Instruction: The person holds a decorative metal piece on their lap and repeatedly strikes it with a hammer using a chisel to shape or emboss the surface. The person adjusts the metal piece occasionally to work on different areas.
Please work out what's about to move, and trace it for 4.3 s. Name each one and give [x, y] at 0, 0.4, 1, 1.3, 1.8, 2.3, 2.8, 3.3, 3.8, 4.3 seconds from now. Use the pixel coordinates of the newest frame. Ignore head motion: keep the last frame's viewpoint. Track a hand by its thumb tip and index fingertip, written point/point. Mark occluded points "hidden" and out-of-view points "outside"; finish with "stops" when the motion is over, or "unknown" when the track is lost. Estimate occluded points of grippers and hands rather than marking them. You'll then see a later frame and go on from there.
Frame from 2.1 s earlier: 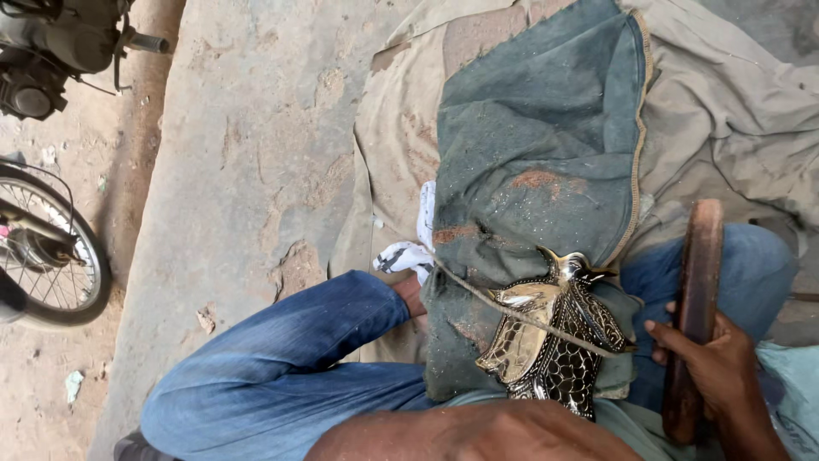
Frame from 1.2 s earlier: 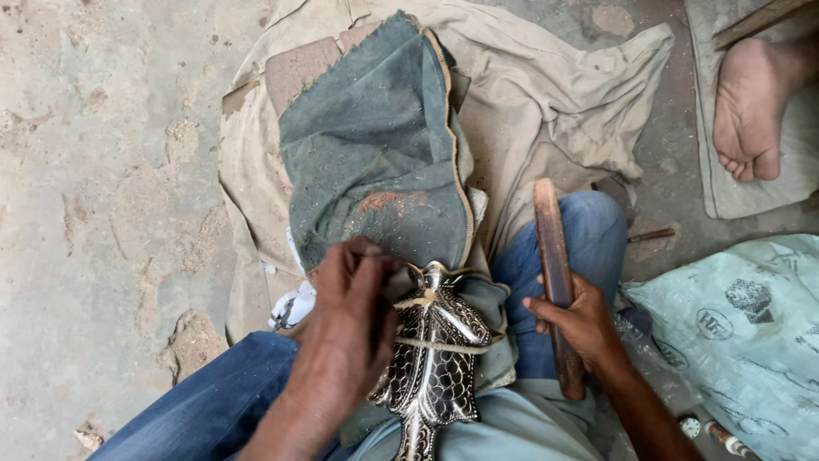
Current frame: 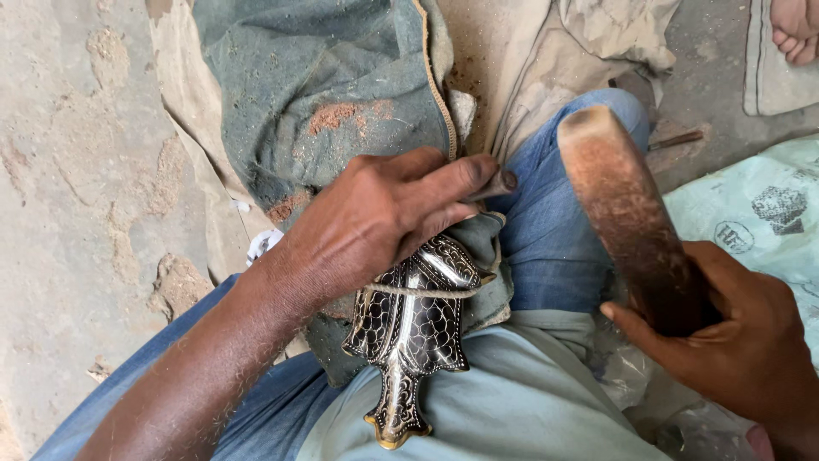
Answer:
wooden mallet stick: [636, 228] [611, 239] [629, 228] [606, 235] [674, 233] [605, 245] [689, 196] [702, 149] [631, 179] [767, 151]
small metal chisel: [489, 187] [497, 194] [508, 186] [509, 191] [513, 193] [513, 196] [461, 179] [462, 179] [474, 178] [482, 181]
left hand: [480, 224]/[501, 171] [475, 219]/[499, 173] [491, 210]/[513, 171] [483, 216]/[518, 174] [486, 215]/[527, 178] [487, 215]/[534, 182] [458, 212]/[465, 161] [456, 215]/[470, 159] [460, 214]/[481, 157] [464, 219]/[489, 167]
right hand: [620, 316]/[652, 279] [617, 309]/[644, 262] [601, 300]/[625, 273] [597, 304]/[627, 282] [595, 304]/[622, 269] [586, 311]/[616, 267] [621, 297]/[652, 254] [686, 232]/[701, 194] [668, 225]/[679, 201] [671, 216]/[689, 206]

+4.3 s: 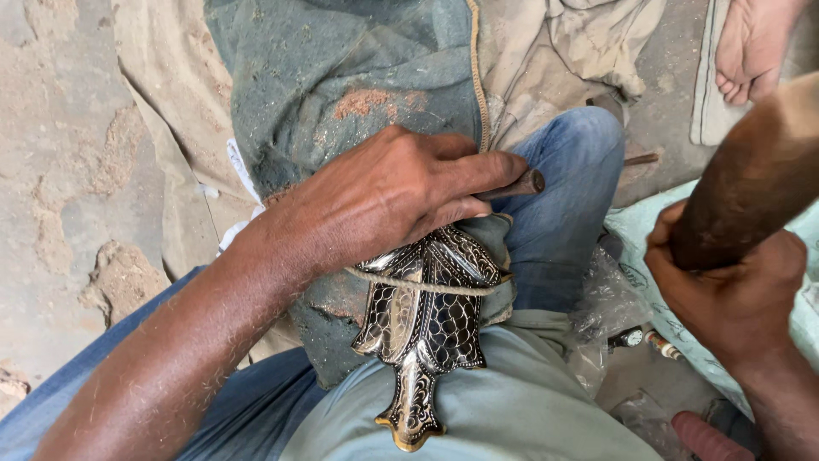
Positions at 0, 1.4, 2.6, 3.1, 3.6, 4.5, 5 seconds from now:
wooden mallet stick: [749, 179] [736, 223] [615, 159] [638, 156] [627, 169] [665, 177] [613, 194]
small metal chisel: [512, 186] [516, 204] [452, 176] [463, 175] [469, 182] [473, 195] [475, 192]
left hand: [491, 223]/[519, 173] [488, 228]/[525, 191] [465, 210]/[464, 166] [464, 211]/[470, 163] [468, 215]/[480, 169] [468, 224]/[483, 176] [465, 222]/[479, 180]
right hand: [659, 231]/[677, 223] [642, 237]/[666, 236] [700, 200]/[698, 155] [683, 200]/[694, 158] [676, 206]/[678, 162] [669, 218]/[680, 184] [679, 213]/[689, 179]

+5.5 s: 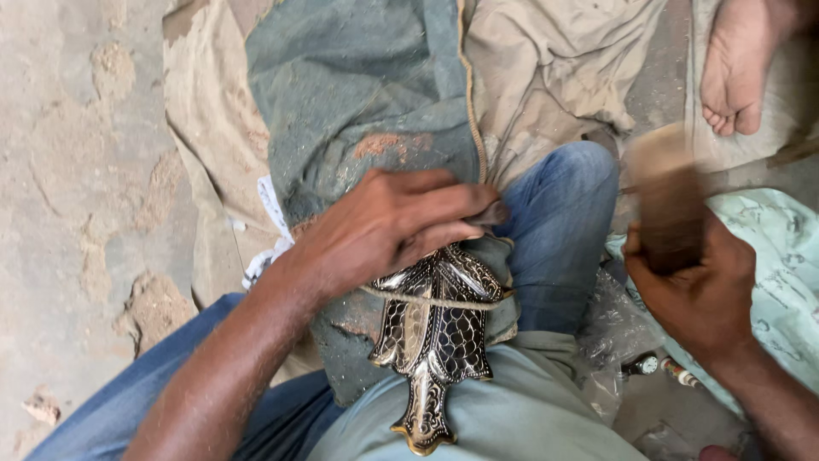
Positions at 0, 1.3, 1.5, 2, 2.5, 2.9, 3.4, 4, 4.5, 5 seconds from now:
wooden mallet stick: [668, 202] [646, 233] [696, 234] [701, 197] [719, 260] [690, 250] [534, 275] [539, 287] [539, 285] [547, 276]
small metal chisel: [484, 215] [498, 221] [497, 225] [513, 216] [532, 215] [534, 213] [355, 347] [418, 339] [460, 338] [461, 357]
black and gold engraved metal piece: [434, 324] [434, 324] [434, 324] [434, 324] [434, 324] [434, 324] [434, 324] [462, 322] [478, 305] [488, 301]
left hand: [480, 239]/[494, 204] [484, 241]/[510, 204] [481, 242]/[508, 210] [507, 238]/[525, 204] [507, 229]/[540, 205] [508, 208]/[551, 200] [363, 356]/[364, 353] [422, 359]/[414, 329] [463, 351]/[453, 326] [462, 371]/[458, 350]
right hand: [630, 244]/[643, 215] [634, 259]/[656, 246] [636, 249]/[655, 237] [607, 259]/[619, 237] [609, 280]/[636, 261] [607, 279]/[630, 259] [551, 319]/[567, 284] [512, 299]/[512, 264] [527, 277]/[518, 245] [538, 274]/[539, 245]

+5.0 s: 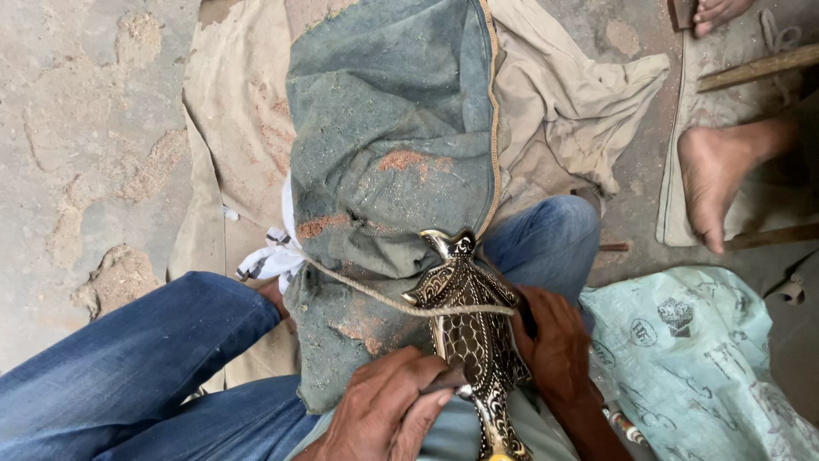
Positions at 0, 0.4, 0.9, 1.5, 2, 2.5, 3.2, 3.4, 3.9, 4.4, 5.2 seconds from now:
wooden mallet stick: [526, 315] [552, 343] [598, 392] [570, 323] [555, 286] [750, 211] [712, 193] [674, 198] [603, 228] [673, 197] [595, 244]
small metal chisel: [443, 380] [497, 378] [462, 353] [451, 334] [459, 196] [495, 207] [497, 205] [499, 206] [490, 207] [491, 209] [485, 214]
black and gold engraved metal piece: [473, 330] [493, 330] [493, 331] [486, 313] stops
left hand: [442, 394]/[441, 374] [490, 395]/[487, 369] [470, 367]/[474, 347] [451, 350]/[448, 323] [474, 220]/[476, 183] [487, 236]/[503, 190] [486, 228]/[500, 190] [487, 228]/[499, 189] [485, 228]/[497, 192] [482, 229]/[495, 196] [479, 234]/[495, 199]
right hand: [518, 312]/[523, 285] [512, 336]/[532, 275] [509, 335]/[528, 282] [537, 334]/[538, 264] [553, 317]/[563, 298] [655, 284]/[676, 255] [653, 284]/[666, 248] [653, 274]/[670, 241] [656, 272]/[668, 218] [648, 265]/[669, 230] [650, 278]/[655, 233]

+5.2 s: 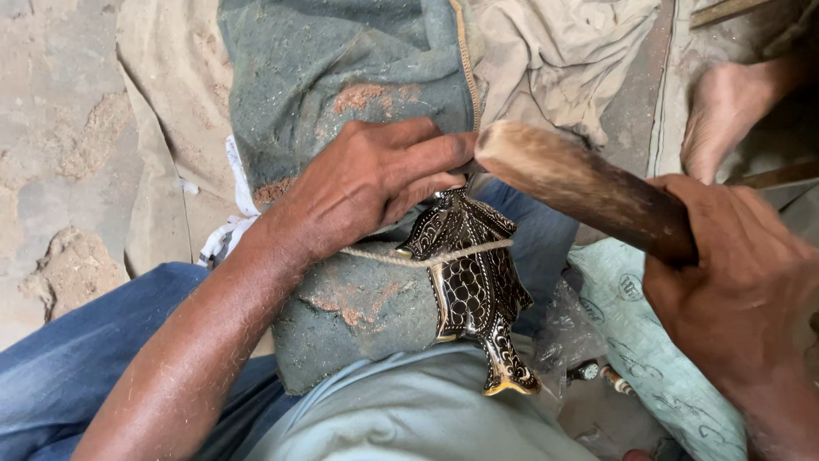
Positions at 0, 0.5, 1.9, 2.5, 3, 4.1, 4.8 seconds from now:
wooden mallet stick: [589, 192] [748, 142] [648, 135] [736, 108] hidden [687, 91] [637, 107]
small metal chisel: [466, 164] [452, 152] [460, 140] [465, 141] [464, 137] [443, 145] [447, 141]
left hand: [460, 187]/[477, 146] [462, 180]/[468, 144] [464, 176]/[463, 123] [465, 174]/[463, 122] [463, 169]/[457, 119] [455, 179]/[449, 137] [456, 174]/[445, 135]
right hand: [649, 226]/[656, 175] [620, 237]/[653, 202] [654, 211]/[642, 147] [668, 200]/[674, 185] [676, 207]/[685, 170] [703, 209]/[706, 160] [721, 175]/[715, 143]

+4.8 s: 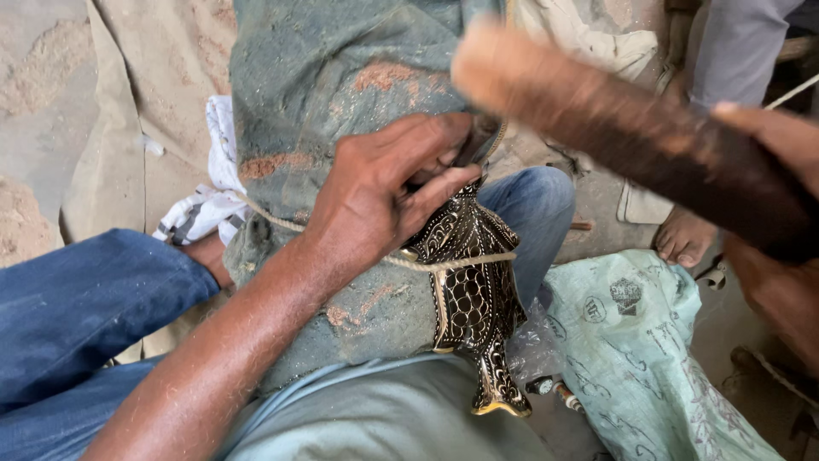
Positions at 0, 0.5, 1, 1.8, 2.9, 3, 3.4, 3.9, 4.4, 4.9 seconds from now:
wooden mallet stick: [640, 138] [644, 125] [814, 138] [662, 127] [682, 128] [651, 120] [644, 150] [628, 153] [695, 220] [759, 285]
small metal chisel: [473, 141] [473, 133] [473, 141] [475, 139] [478, 143] [481, 143] [476, 148] [472, 153] [477, 136] [494, 151]
left hand: [476, 177]/[473, 133] [477, 176]/[473, 124] [475, 180]/[474, 126] [476, 176]/[472, 119] [475, 177]/[475, 127] [478, 180]/[479, 129] [474, 178]/[476, 127] [472, 180]/[469, 144] [474, 179]/[472, 126] [487, 185]/[500, 134]
right hand: [710, 216]/[706, 185] [684, 185]/[676, 165] [646, 229]/[639, 246] [708, 171]/[694, 148] [727, 219]/[722, 158] [723, 200]/[723, 150] [725, 219]/[735, 158] [726, 225]/[745, 164] [766, 178]/[771, 153] [712, 214]/[744, 190]

